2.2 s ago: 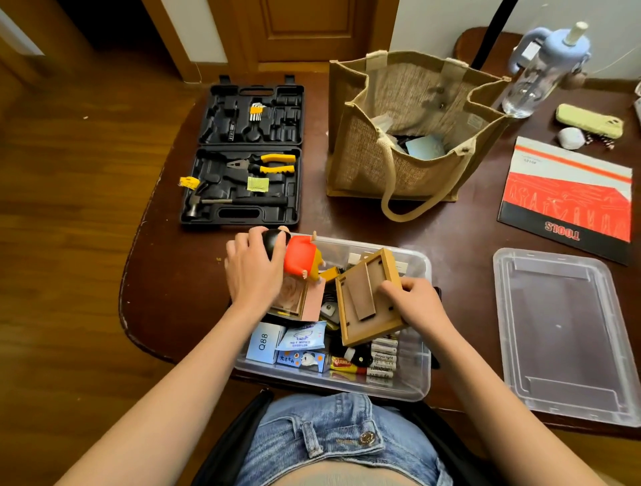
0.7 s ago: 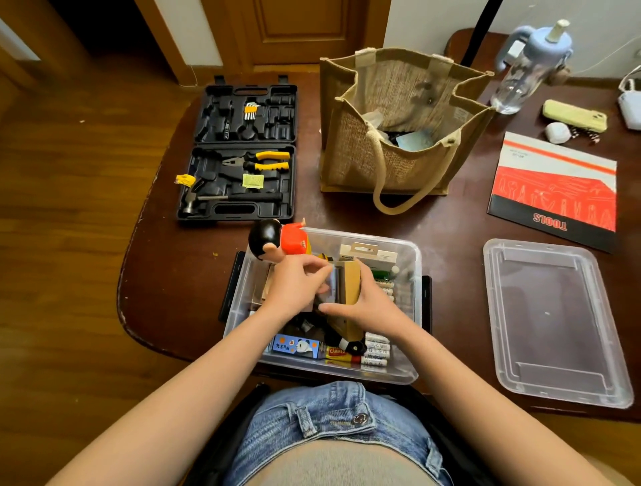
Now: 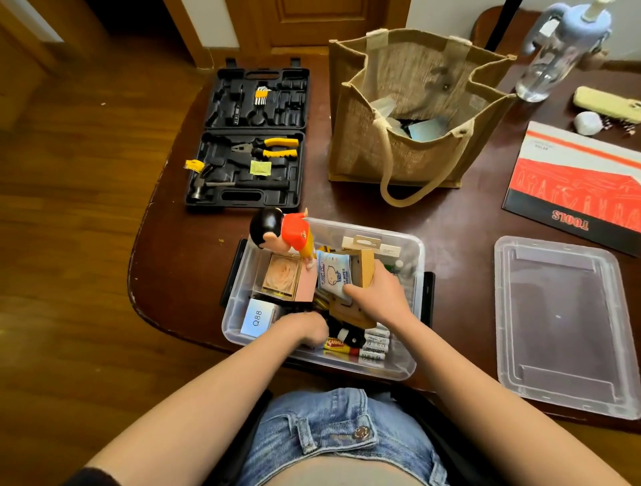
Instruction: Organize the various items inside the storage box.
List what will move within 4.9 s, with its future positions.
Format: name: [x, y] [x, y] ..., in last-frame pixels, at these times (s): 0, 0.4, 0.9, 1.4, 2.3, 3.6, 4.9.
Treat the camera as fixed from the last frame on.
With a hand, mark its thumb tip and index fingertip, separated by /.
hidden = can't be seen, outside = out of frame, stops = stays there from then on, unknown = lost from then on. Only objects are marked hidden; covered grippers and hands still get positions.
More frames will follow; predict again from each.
wooden photo frame: [356, 289] [362, 285] [363, 280] [363, 278] [363, 270] [313, 314] [323, 325]
blue wipe packet: [334, 274] [338, 272] [337, 273] [339, 271] [339, 270] [330, 289] [341, 304]
pair of white batteries: hidden hidden hidden hidden hidden [308, 249] [357, 283]
left hand: [317, 325]/[309, 327] [318, 327]/[301, 309] [321, 306]/[312, 307] [314, 309]/[310, 306] [321, 298]/[315, 296] [310, 251]/[323, 258] [329, 277]/[341, 269]
right hand: [344, 285]/[357, 269] [351, 284]/[357, 269] [355, 282]/[358, 267] [359, 276]/[357, 259] [359, 270]/[359, 258] [321, 295]/[327, 286] [390, 306]/[379, 309]

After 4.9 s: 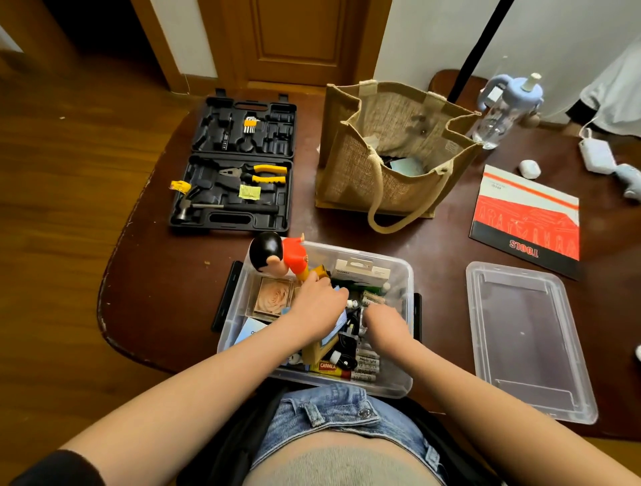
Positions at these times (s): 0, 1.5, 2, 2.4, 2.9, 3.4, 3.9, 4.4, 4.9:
wooden photo frame: [319, 347] [307, 314] [319, 336] [314, 321] [321, 322] [338, 330] [341, 334] [341, 340] [343, 361]
doll with red shirt: [286, 255] [286, 255] [286, 255] [286, 255] [286, 255] [286, 255] [292, 255] [289, 249] [264, 269]
blue wipe packet: [335, 326] [329, 312] [336, 313] [340, 310] [340, 310] hidden hidden hidden [336, 328]
pair of white batteries: [353, 304] [368, 310] hidden hidden hidden hidden hidden hidden hidden
left hand: [326, 298]/[337, 290] [356, 329]/[356, 340] [334, 291]/[336, 277] [315, 298]/[295, 298] [333, 312]/[324, 304] [303, 287]/[302, 298] [296, 250]/[261, 240] [272, 236]/[261, 233] [242, 255]/[237, 252]
right hand: [382, 326]/[374, 329] [384, 316]/[379, 319] [368, 334]/[366, 335] [355, 339]/[362, 332] [332, 340]/[351, 338] [359, 283]/[349, 308] [350, 314]/[349, 298] [361, 344]/[351, 324] [346, 325]/[342, 335]

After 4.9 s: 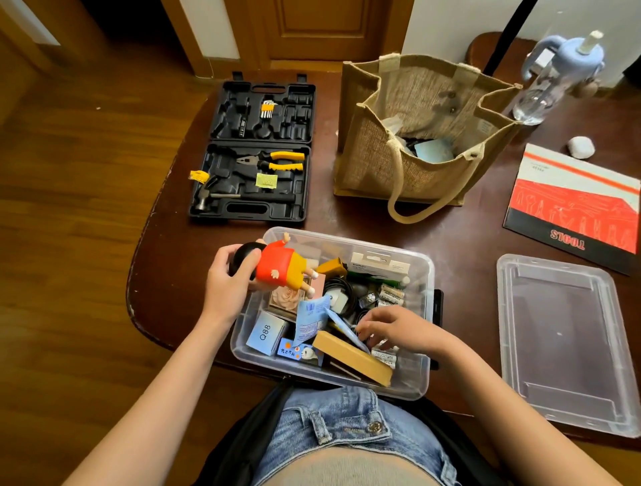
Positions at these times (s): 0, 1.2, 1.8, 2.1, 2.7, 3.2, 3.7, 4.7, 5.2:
doll with red shirt: [274, 265] [287, 289] [258, 286] [221, 283] [239, 268] [282, 321] stops
light blue Q88 box: [266, 333] [266, 333] [266, 333] [262, 334] [307, 306] [400, 273] [405, 279] [405, 272] [395, 276]
blue wipe packet: [346, 329] [367, 335] stops
blue wipe packet: [311, 319] [311, 319] [303, 319] [308, 317] [316, 313] [322, 309] stops
left hand: [253, 250]/[249, 246] [275, 272]/[272, 260] [242, 264]/[240, 261] [200, 263]/[204, 256] [215, 246]/[225, 242] [293, 281]/[310, 278] [362, 307]/[368, 292] [363, 308]/[361, 285] [364, 332]/[366, 311]
right hand: [359, 323]/[356, 332] [391, 324]/[402, 323] [303, 323]/[306, 326] [282, 329]/[255, 311] [324, 319]/[313, 282] [391, 282]/[410, 262] [392, 289]/[417, 272] [392, 287]/[412, 272] [386, 293]/[405, 275]

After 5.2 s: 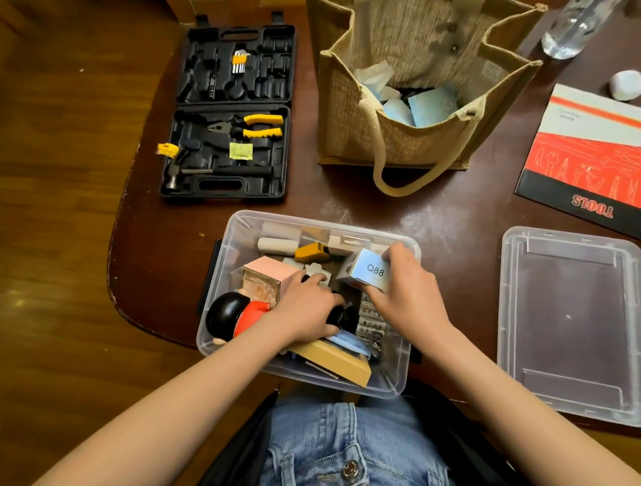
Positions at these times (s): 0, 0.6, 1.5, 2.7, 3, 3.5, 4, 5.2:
wooden photo frame: [333, 361] [333, 361] [333, 361] [334, 359] [337, 345] [320, 300] [256, 267] [332, 300]
light blue Q88 box: [367, 271] [344, 270] [349, 272] [344, 273] stops
blue wipe packet: [349, 342] [349, 342] [349, 342] [349, 342] [349, 342] [349, 342] [321, 318] [267, 251]
left hand: [342, 323]/[347, 298] [336, 285]/[327, 293] [346, 267]/[341, 269] [304, 352]/[335, 337] [311, 334]/[319, 335] [306, 300]/[305, 300] [234, 272]/[242, 267] [308, 271]/[311, 264]
right hand: [364, 283]/[384, 264] [349, 292]/[360, 251] [356, 305]/[360, 298] [361, 325]/[359, 315] [362, 325]/[351, 322] [351, 319]/[371, 318] [342, 324]/[336, 300] [339, 261]/[337, 247]

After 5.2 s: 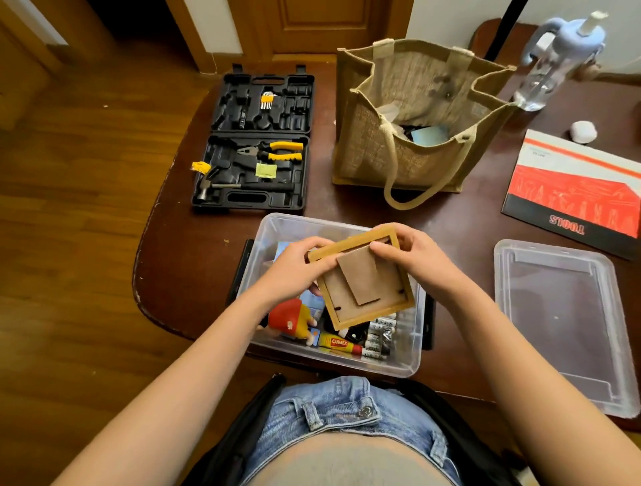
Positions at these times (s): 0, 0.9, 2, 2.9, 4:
wooden photo frame: [361, 278] [406, 274] [401, 278] [407, 277] [399, 284]
yellow Carmex lip balm tube: [340, 345] [340, 345] [350, 348] [305, 239] [305, 239]
bundled black cable with white tie: [351, 332] [351, 332] [351, 332] [354, 330] [320, 246]
left hand: [339, 255]/[341, 250] [336, 334]/[333, 332] [335, 333]/[335, 335] [338, 327]/[343, 320] [307, 335]/[315, 291]
right hand: [367, 244]/[364, 235] [435, 247]/[433, 245] [428, 250]/[427, 249] [432, 251]/[432, 248] [421, 255]/[421, 249]

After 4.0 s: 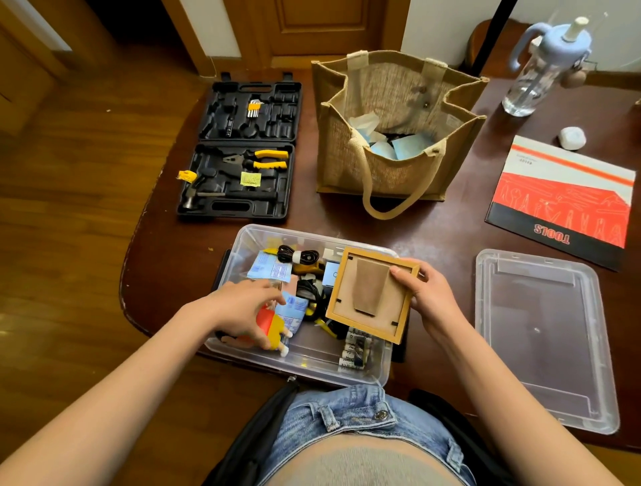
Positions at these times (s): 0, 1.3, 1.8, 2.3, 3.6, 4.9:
wooden photo frame: [373, 296] [346, 298] [318, 308] [317, 324] [296, 346] [331, 354]
doll with red shirt: [260, 325] [241, 266] stops
left hand: [275, 348]/[288, 303] [275, 330]/[285, 330] [267, 340]/[268, 343] [268, 346]/[268, 348] [287, 345]/[260, 339] [324, 358]/[308, 343]
right hand: [391, 268]/[393, 261] [362, 281]/[357, 261] [337, 319]/[331, 294] [342, 341]/[340, 326] [308, 360]/[304, 346] [380, 283]/[376, 269]

